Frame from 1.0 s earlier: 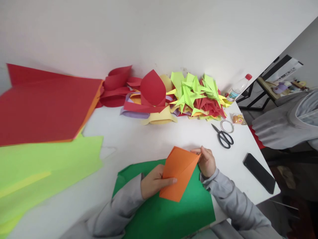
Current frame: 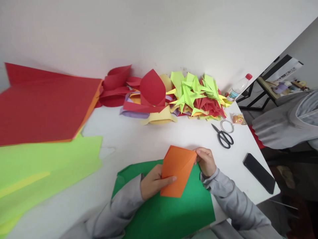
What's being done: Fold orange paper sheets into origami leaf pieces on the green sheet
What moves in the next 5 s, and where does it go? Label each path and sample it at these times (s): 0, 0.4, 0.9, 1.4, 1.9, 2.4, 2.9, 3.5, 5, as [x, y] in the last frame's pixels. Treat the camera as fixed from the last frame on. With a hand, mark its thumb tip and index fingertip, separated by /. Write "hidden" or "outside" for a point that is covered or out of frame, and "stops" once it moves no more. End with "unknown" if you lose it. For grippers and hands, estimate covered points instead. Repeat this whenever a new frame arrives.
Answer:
folded orange paper: [177, 170] [177, 170] [178, 170] [178, 170] [178, 170] [178, 170] [177, 168] [183, 159] [186, 147]
left hand: [177, 179]/[178, 181] [178, 177]/[178, 180] [177, 178]/[180, 177] [177, 178]/[179, 180] [178, 178]/[179, 180] [178, 178]/[179, 180] [179, 176]/[178, 179] [179, 175]/[176, 182] [180, 170]/[173, 181]
right hand: [196, 151]/[192, 154] [197, 150]/[191, 152] [201, 146]/[193, 149] [197, 151]/[192, 152] [197, 150]/[192, 151] [201, 146]/[192, 149] [193, 152]/[194, 162] [188, 160]/[186, 159] [178, 167]/[180, 175]

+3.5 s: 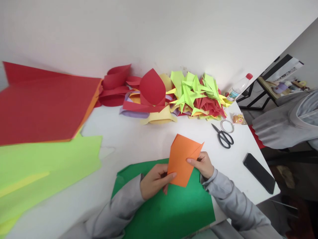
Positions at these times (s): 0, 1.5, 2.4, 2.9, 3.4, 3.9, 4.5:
folded orange paper: [183, 159] [186, 147] [183, 151] [184, 151] [187, 148] [189, 148] [187, 151]
left hand: [179, 175]/[176, 182] [180, 170]/[173, 181] [178, 173]/[167, 189] [178, 172]/[168, 188] [180, 171]/[172, 184] [179, 172]/[172, 183] [175, 168]/[166, 182]
right hand: [188, 160]/[186, 158] [178, 167]/[180, 175] [199, 145]/[199, 162] [198, 148]/[197, 165] [180, 167]/[179, 177] [180, 169]/[180, 180] [180, 173]/[182, 182]

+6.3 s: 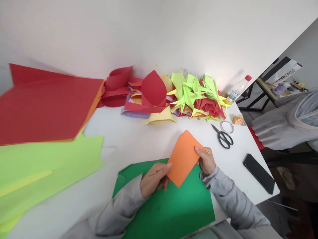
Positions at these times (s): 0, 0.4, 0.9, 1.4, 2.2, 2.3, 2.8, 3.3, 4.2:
folded orange paper: [184, 157] [187, 147] [185, 143] [189, 159] [181, 160] [180, 158] [176, 167] [177, 178] [176, 178]
left hand: [173, 163]/[166, 187] [173, 162]/[170, 158] [172, 162]/[167, 150] [165, 160]/[169, 164] [163, 157]/[165, 145] [162, 154]/[163, 142] [161, 153]/[162, 146] [166, 159]/[167, 154] [168, 159]/[168, 152]
right hand: [196, 147]/[196, 161] [199, 144]/[197, 159] [197, 146]/[194, 153] [209, 143]/[194, 147] [195, 152]/[191, 158] [194, 153]/[191, 160] [200, 150]/[195, 151] [202, 148]/[192, 150] [188, 158]/[186, 155]

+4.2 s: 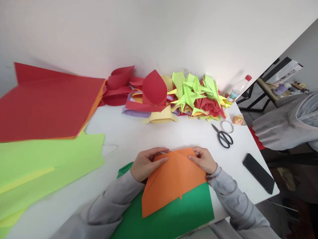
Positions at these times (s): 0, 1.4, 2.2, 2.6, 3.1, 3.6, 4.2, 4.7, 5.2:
left hand: [168, 158]/[168, 151] [167, 164]/[177, 156] [171, 169]/[179, 157] [173, 173]/[179, 158] [175, 183]/[178, 156] [174, 182]/[181, 165] [176, 182]/[184, 168] [175, 183]/[184, 169] [171, 177]/[177, 164]
right hand: [188, 157]/[186, 154] [183, 167]/[177, 161] [186, 166]/[178, 161] [185, 167]/[178, 162] [184, 169]/[178, 163] [186, 165]/[179, 160] [184, 169]/[178, 164] stops

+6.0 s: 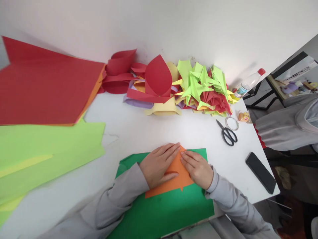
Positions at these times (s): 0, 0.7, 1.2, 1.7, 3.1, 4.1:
left hand: [177, 173]/[180, 149] [177, 173]/[180, 151] [177, 172]/[182, 151] [170, 171]/[179, 164] [173, 165]/[180, 160] [172, 164]/[182, 162]

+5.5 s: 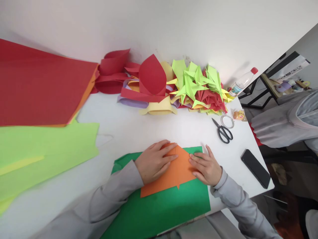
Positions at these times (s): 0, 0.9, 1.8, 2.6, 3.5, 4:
folded orange paper: [176, 170] [177, 170] [176, 170] [174, 171] [173, 177] [169, 183]
left hand: [168, 160]/[177, 157] [168, 159]/[177, 157] [170, 157]/[178, 153] [177, 153]/[172, 145] [175, 157]/[171, 152] [173, 152]/[168, 161]
right hand: [193, 173]/[188, 161] [209, 165]/[201, 165] [182, 157]/[179, 157] [180, 154]/[178, 148] [175, 153]/[175, 156] [174, 158]/[177, 161]

